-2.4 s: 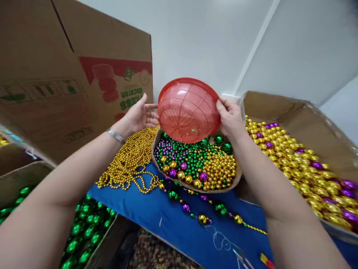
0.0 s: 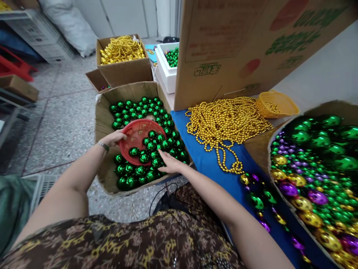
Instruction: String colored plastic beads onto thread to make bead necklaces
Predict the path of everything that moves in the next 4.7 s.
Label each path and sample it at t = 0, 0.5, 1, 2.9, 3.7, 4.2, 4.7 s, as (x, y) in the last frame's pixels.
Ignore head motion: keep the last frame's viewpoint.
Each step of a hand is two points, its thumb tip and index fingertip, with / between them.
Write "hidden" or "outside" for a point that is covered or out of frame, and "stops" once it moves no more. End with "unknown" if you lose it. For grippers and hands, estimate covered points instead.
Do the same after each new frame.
red plastic basket: hidden (145, 138) (251, 168) hidden hidden hidden hidden
bunch of large green beads: hidden (151, 138) (263, 170) hidden hidden hidden hidden
right hand: (159, 170)/(159, 149) (164, 166)/(156, 155) (307, 239)/(288, 223) unknown

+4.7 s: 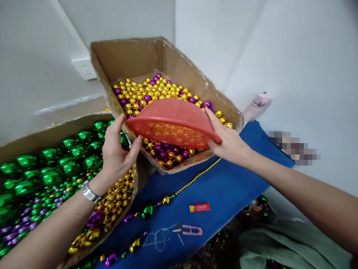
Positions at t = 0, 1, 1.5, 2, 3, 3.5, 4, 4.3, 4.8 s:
red plastic basket: (175, 123) (177, 133) (181, 128) (182, 128) (174, 127) (171, 128) (170, 116) (169, 109) (144, 73)
bunch of purple and gold beads: (169, 153) (169, 153) (169, 153) (169, 153) (177, 146) (175, 148) (170, 135) (167, 127) (116, 130)
left hand: (141, 141)/(123, 115) (163, 173)/(170, 166) (168, 164)/(170, 158) (168, 162)/(170, 155) (165, 164)/(166, 159) (164, 169)/(165, 164) (164, 171)/(168, 166) (163, 171)/(167, 166) (154, 218)/(163, 208)
right hand: (210, 139)/(203, 110) (207, 144)/(197, 115) (211, 136)/(199, 111) (212, 134)/(201, 114) (197, 131)/(189, 124) (191, 129)/(189, 125) unknown

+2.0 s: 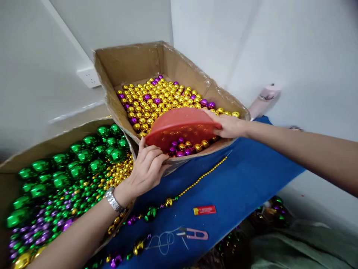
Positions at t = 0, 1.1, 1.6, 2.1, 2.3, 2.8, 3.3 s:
red plastic basket: (182, 128) (174, 127) (171, 128) (169, 116) (167, 109) (136, 75) (57, 141)
bunch of purple and gold beads: (180, 146) (176, 146) (175, 148) (168, 135) (164, 128) (110, 132) (46, 198)
left hand: (166, 163)/(167, 156) (163, 165)/(163, 160) (162, 170)/(163, 165) (163, 172)/(166, 167) (162, 172)/(165, 167) (154, 220)/(162, 210) (122, 238)/(120, 215)
right hand: (212, 132)/(201, 112) (197, 130)/(189, 123) (192, 128)/(190, 124) unknown

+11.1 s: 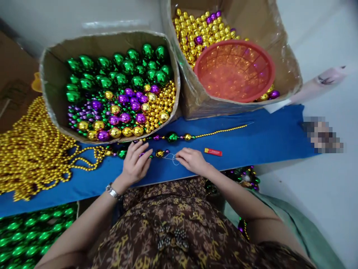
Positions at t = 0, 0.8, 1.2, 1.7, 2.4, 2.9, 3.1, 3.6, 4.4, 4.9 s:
long needle with thread: (177, 158) (192, 143) (250, 126) (219, 114) (174, 135) (156, 158) (155, 158) (156, 159) (160, 160) (161, 160)
partly strung bead necklace: (137, 154) (138, 161) (129, 161) (121, 177) stops
large green bead: hidden hidden hidden hidden (125, 111) (121, 151) (126, 152) (126, 151) (138, 157) (146, 157)
left hand: (149, 160)/(154, 152) (171, 161)/(172, 151) (154, 162)/(156, 160) (150, 126)/(154, 116) (124, 111)/(126, 94) (114, 151)/(121, 141) (117, 153)/(126, 143) (119, 151)/(125, 143) (146, 165)/(138, 144) (152, 166)/(148, 146)
right hand: (177, 158)/(177, 158) (196, 149)/(193, 151) (254, 123)/(254, 127) (217, 127)/(210, 126) (184, 148)/(179, 146) (174, 168)/(168, 166) (173, 168)/(167, 167) (174, 168)/(169, 165) (171, 166)/(166, 164) (168, 165)/(164, 164)

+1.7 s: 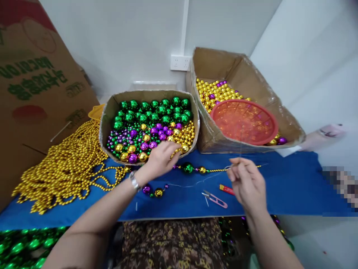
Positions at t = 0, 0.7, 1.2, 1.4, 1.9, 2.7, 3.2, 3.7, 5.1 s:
long needle with thread: (241, 152) (197, 164) (178, 185) (178, 185) (177, 186) (181, 188) (183, 188) (184, 170) (182, 171)
large green bead: hidden (164, 140) (150, 172) (154, 173) (154, 172) (165, 180) (171, 182) (193, 180) (191, 179)
left hand: (178, 153)/(182, 146) (165, 140)/(167, 128) (147, 171)/(151, 163) (148, 173)/(154, 165) (150, 171)/(153, 166) (171, 189)/(166, 168) (177, 192)/(173, 171) (171, 155)/(173, 159) (171, 158)/(176, 156)
right hand: (240, 163)/(233, 161) (206, 178)/(201, 176) (195, 198)/(190, 195) (195, 199)/(189, 196) (194, 198)/(189, 195) (192, 196)/(187, 193) (189, 194)/(185, 192) (202, 188)/(197, 186) (201, 189)/(195, 187)

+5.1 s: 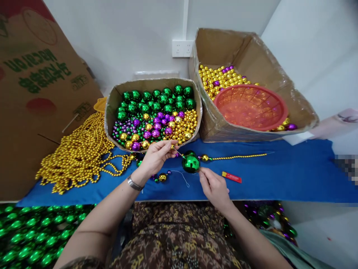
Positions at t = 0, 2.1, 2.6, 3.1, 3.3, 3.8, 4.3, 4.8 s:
long needle with thread: (183, 157) (276, 152) (192, 153) (184, 158) (184, 158) (186, 169) (186, 157) (185, 155)
partly strung bead necklace: (157, 179) (134, 180) (149, 181) stops
large green bead: (191, 164) hidden (163, 171) stops
small gold bead: (172, 146) (172, 172) (175, 171) stops
purple bead: hidden hidden hidden (166, 144) (166, 144) (179, 162) (194, 164) (192, 163)
left hand: (172, 143)/(176, 142) (174, 177)/(174, 167) (173, 133)/(173, 126) (163, 140)/(168, 134) (163, 140)/(168, 135) (181, 162)/(181, 153) (165, 142)/(171, 141) (169, 143)/(171, 147)
right hand: (201, 173)/(196, 172) (263, 157)/(254, 150) (201, 168)/(196, 164) (199, 173)/(192, 170) (199, 174)/(192, 170) (195, 176)/(189, 173) (201, 173)/(196, 171) (199, 171)/(195, 169)

